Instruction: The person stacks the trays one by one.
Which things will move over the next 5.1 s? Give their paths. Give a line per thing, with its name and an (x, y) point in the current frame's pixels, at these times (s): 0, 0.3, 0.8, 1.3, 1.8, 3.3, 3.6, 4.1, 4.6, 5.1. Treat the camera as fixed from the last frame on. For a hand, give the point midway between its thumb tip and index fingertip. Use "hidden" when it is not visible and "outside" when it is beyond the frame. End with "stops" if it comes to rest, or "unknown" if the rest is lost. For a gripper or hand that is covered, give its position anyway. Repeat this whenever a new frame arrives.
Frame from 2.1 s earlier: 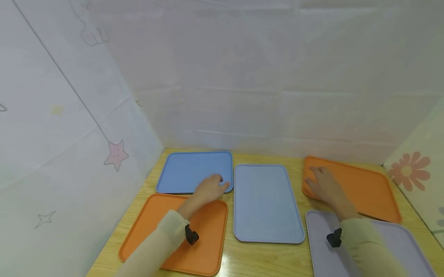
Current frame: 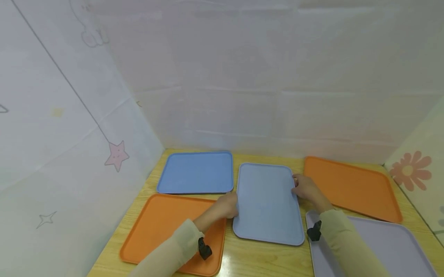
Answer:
orange tray: (178, 232) (178, 232) (178, 232) (178, 232) (178, 232) (177, 232) (176, 231) (174, 230) (182, 210) (189, 192)
left hand: (229, 209) (227, 201) (183, 197) (158, 198) (148, 198) (137, 208) (136, 205) (134, 204) (133, 195) (138, 188)
right hand: (288, 184) (288, 184) (288, 185) (288, 185) (287, 185) (287, 185) (288, 185) (287, 185) (288, 185) (281, 191)

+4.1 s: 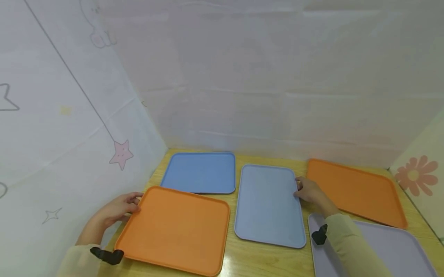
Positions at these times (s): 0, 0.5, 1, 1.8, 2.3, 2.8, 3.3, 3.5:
orange tray: (176, 229) (184, 210) (192, 192) (226, 168) (246, 166) (253, 168) (253, 181) (254, 187)
left hand: (137, 202) (136, 194) (141, 187) (179, 177) (198, 176) (206, 176) (207, 168) (214, 170)
right hand: (290, 187) (290, 187) (283, 193) (263, 185) (268, 180) (276, 178) (282, 181) (285, 184)

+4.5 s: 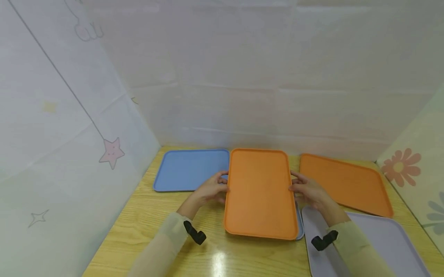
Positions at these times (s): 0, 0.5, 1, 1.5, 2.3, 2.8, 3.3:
left hand: (224, 180) (228, 184) (231, 185) (233, 186) (231, 190) (229, 198) (230, 201)
right hand: (284, 179) (284, 182) (285, 185) (287, 186) (287, 189) (289, 194) (307, 196)

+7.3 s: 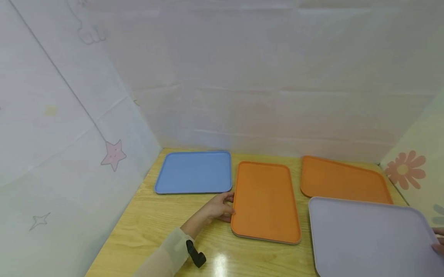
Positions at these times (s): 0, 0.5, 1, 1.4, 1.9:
lavender tray: hidden hidden (314, 200) (290, 192) (272, 184)
left hand: (230, 202) (231, 201) (235, 195) (241, 192) (233, 188)

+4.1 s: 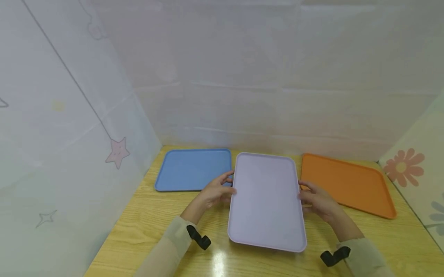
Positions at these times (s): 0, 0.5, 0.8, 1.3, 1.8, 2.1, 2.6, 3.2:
left hand: (230, 181) (233, 181) (234, 180) (233, 179) (232, 179) (233, 181) (231, 188) (230, 198)

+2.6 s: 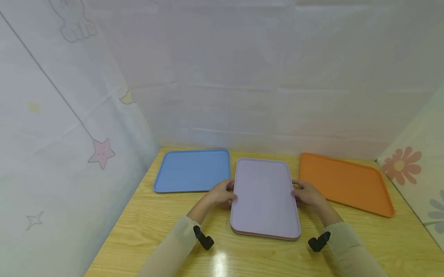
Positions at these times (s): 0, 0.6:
left hand: (230, 188) (229, 199)

